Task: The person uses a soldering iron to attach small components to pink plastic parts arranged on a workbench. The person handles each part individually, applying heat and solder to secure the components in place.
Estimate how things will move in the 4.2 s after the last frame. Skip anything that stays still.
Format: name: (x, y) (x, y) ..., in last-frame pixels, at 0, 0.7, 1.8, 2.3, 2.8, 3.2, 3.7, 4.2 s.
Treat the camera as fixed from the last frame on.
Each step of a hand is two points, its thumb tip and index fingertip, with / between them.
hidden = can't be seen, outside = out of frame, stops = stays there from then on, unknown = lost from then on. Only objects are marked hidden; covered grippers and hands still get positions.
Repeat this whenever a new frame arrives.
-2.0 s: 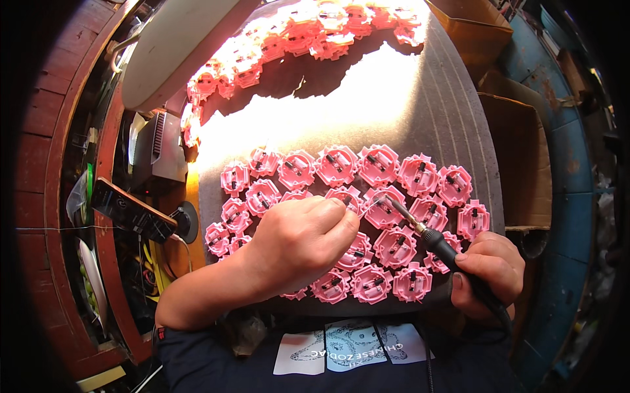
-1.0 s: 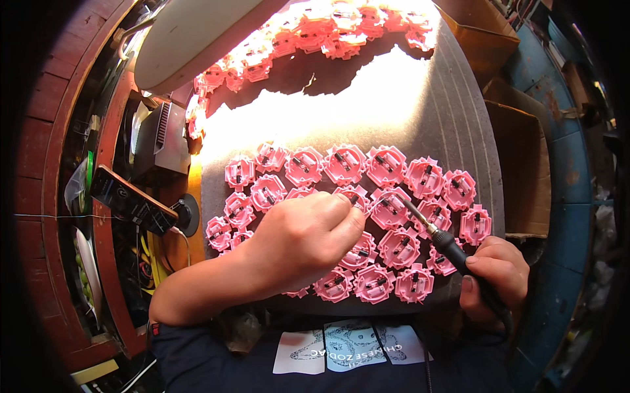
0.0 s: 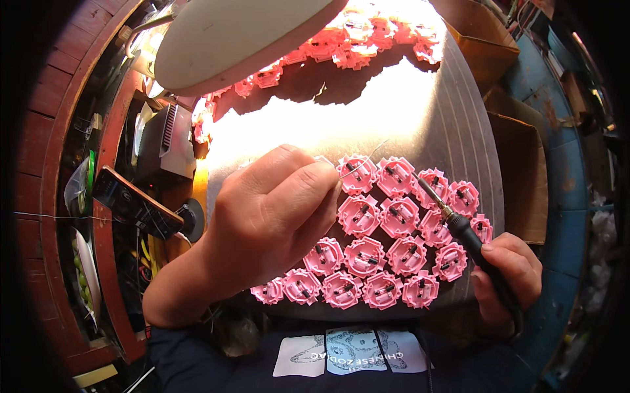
black-handled soldering iron: (469, 239) (457, 230) (451, 224) (449, 222) (448, 222) (448, 224) (454, 228) (452, 236)
thin solder wire: (360, 163) (389, 189) (381, 179) (383, 179) (384, 178) (385, 178) (385, 187) (384, 193)
left hand: (325, 187)/(339, 179) (357, 213)/(369, 203) (352, 203)/(361, 192) unknown
right hand: (468, 277)/(483, 251) (463, 261)/(475, 238) (457, 259)/(467, 230) (453, 259)/(463, 230) (452, 259)/(461, 230) (452, 259)/(461, 231) (460, 261)/(470, 235) (461, 263)/(468, 240)

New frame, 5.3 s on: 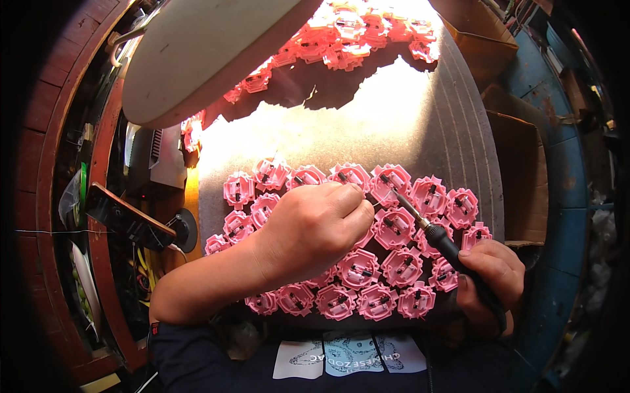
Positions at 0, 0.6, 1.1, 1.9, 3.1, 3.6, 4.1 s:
black-handled soldering iron: (447, 248) (476, 245) (480, 254) (477, 254) (475, 266) (477, 264) (470, 259)
thin solder wire: (381, 200) (388, 208) (427, 204) (423, 203) (419, 214) (416, 206) (414, 208)
left hand: (352, 222)/(360, 213) (355, 230)/(366, 221) (397, 225)/(407, 218) (398, 220)/(405, 215) (387, 234)/(403, 222) (383, 226)/(393, 219) (386, 227)/(396, 218)
right hand: (457, 274)/(463, 255) (477, 280)/(490, 257) (482, 286)/(495, 263) (481, 286)/(493, 265) (478, 294)/(490, 273) (478, 293)/(490, 272) (473, 287)/(484, 267)

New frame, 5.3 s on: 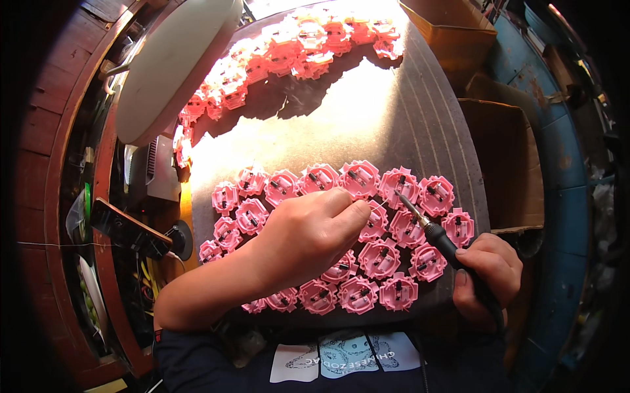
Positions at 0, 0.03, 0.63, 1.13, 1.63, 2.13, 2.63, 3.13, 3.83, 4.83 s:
black-handled soldering iron: (446, 247) (446, 247) (470, 266) (468, 278) (466, 279) (470, 280) (458, 284) (455, 283) (455, 283) (462, 288)
thin solder wire: (380, 204) (379, 206) (402, 229) (406, 233) (407, 232) (400, 238) (396, 239) (397, 237) (394, 234) (405, 243)
left hand: (350, 223)/(357, 216) (349, 224)/(356, 216) (369, 251)/(376, 241) (378, 257)/(387, 247) (382, 251)/(390, 242) (364, 257)/(377, 248) (366, 255)/(377, 247) (368, 254)/(377, 245) (363, 250)/(372, 243) (378, 259)/(386, 250)
right hand: (456, 276)/(462, 254) (456, 276)/(462, 254) (468, 299)/(483, 275) (473, 304)/(482, 287) (471, 305)/(480, 287) (473, 306)/(484, 288) (462, 308)/(470, 292) (459, 307)/(466, 292) (459, 309)/(466, 292) (466, 316)/(474, 299)

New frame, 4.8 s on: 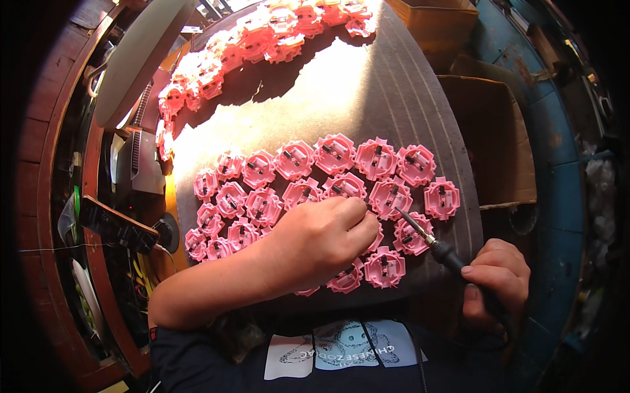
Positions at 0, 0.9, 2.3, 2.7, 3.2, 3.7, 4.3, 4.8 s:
black-handled soldering iron: (452, 260) (451, 266) (472, 287) (471, 288) (475, 287) (469, 279) (470, 279) (462, 285)
thin solder wire: (387, 216) (381, 219) (408, 236) (408, 236) (408, 235) (407, 229) (407, 228) (399, 235)
left hand: (360, 234)/(368, 225) (349, 239)/(358, 233) (375, 258)/(383, 253) (374, 258)/(382, 252) (374, 255)/(383, 249) (375, 248)/(383, 241) (375, 244)/(385, 239) (366, 250)/(374, 245)
right hand: (459, 291)/(466, 271) (459, 293)/(465, 273) (471, 308)/(483, 295) (470, 309)/(481, 295) (473, 309)/(484, 295) (466, 303)/(480, 288) (469, 301)/(480, 288) (462, 306)/(472, 293)

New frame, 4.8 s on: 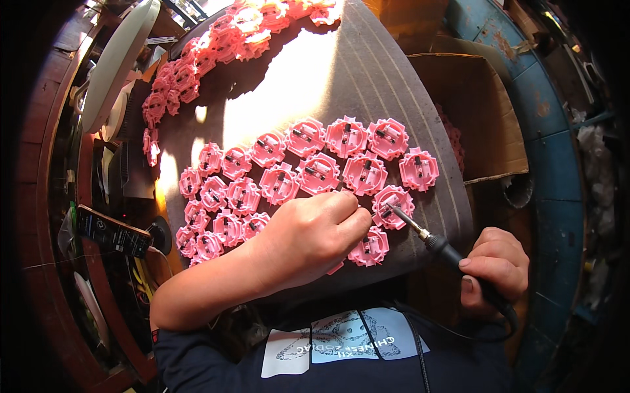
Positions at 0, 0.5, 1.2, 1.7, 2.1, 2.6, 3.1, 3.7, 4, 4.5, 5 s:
black-handled soldering iron: (451, 255) (449, 255) (449, 255) (451, 256) (454, 257) (491, 236) (483, 234) (482, 232) (484, 225) (481, 218) (481, 216)
thin solder wire: (379, 211) (380, 210) (381, 208) (376, 209) (375, 211) (420, 191) (422, 182) (423, 183) (416, 173) (420, 169) (419, 167)
left hand: (348, 229)/(355, 223) (351, 229)/(354, 222) (356, 225)/(361, 220) (348, 224)/(353, 218) (346, 226)/(353, 219) (389, 208)/(402, 202) (395, 198)/(404, 194) (393, 199)/(404, 193) (391, 196)/(399, 190) (396, 192)/(398, 185) (392, 187)/(403, 180)
right hand: (453, 279)/(462, 264) (454, 277)/(460, 264) (452, 279)/(460, 263) (454, 280)/(463, 265) (457, 280)/(466, 264) (494, 259)/(503, 241) (485, 253)/(494, 239) (484, 248)/(494, 237) (487, 247)/(498, 232) (481, 241)/(494, 223) (479, 240)/(493, 222)

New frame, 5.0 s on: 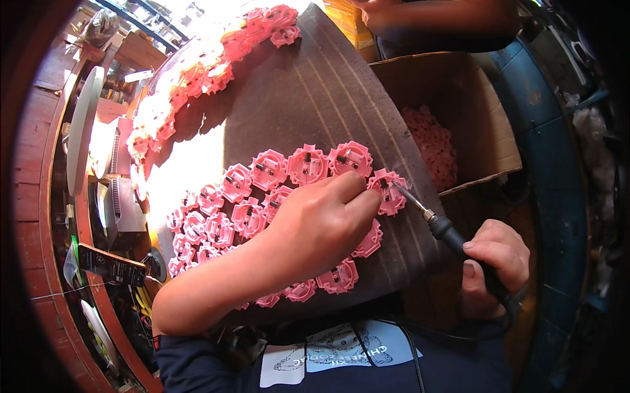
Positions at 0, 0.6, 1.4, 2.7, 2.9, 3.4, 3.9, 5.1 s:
black-handled soldering iron: (454, 240) (452, 248) (448, 252) (431, 219) (430, 216) (426, 213) (427, 212) (416, 205)
thin solder wire: (386, 190) (379, 199) (380, 202) (355, 166) (359, 164) (356, 165) (357, 164) (345, 157)
left hand: (359, 213)/(368, 205) (353, 221)/(358, 216) (358, 223)/(364, 216) (334, 190)/(338, 182) (337, 190)/(342, 182) (337, 190)/(343, 179) (336, 188)/(340, 178) (329, 178)/(332, 169)
right hand: (453, 265)/(467, 246) (453, 273)/(467, 255) (450, 273)/(460, 258) (432, 243)/(444, 224) (431, 238)/(443, 218) (429, 234)/(438, 217) (430, 234)/(439, 214) (416, 225)/(424, 204)

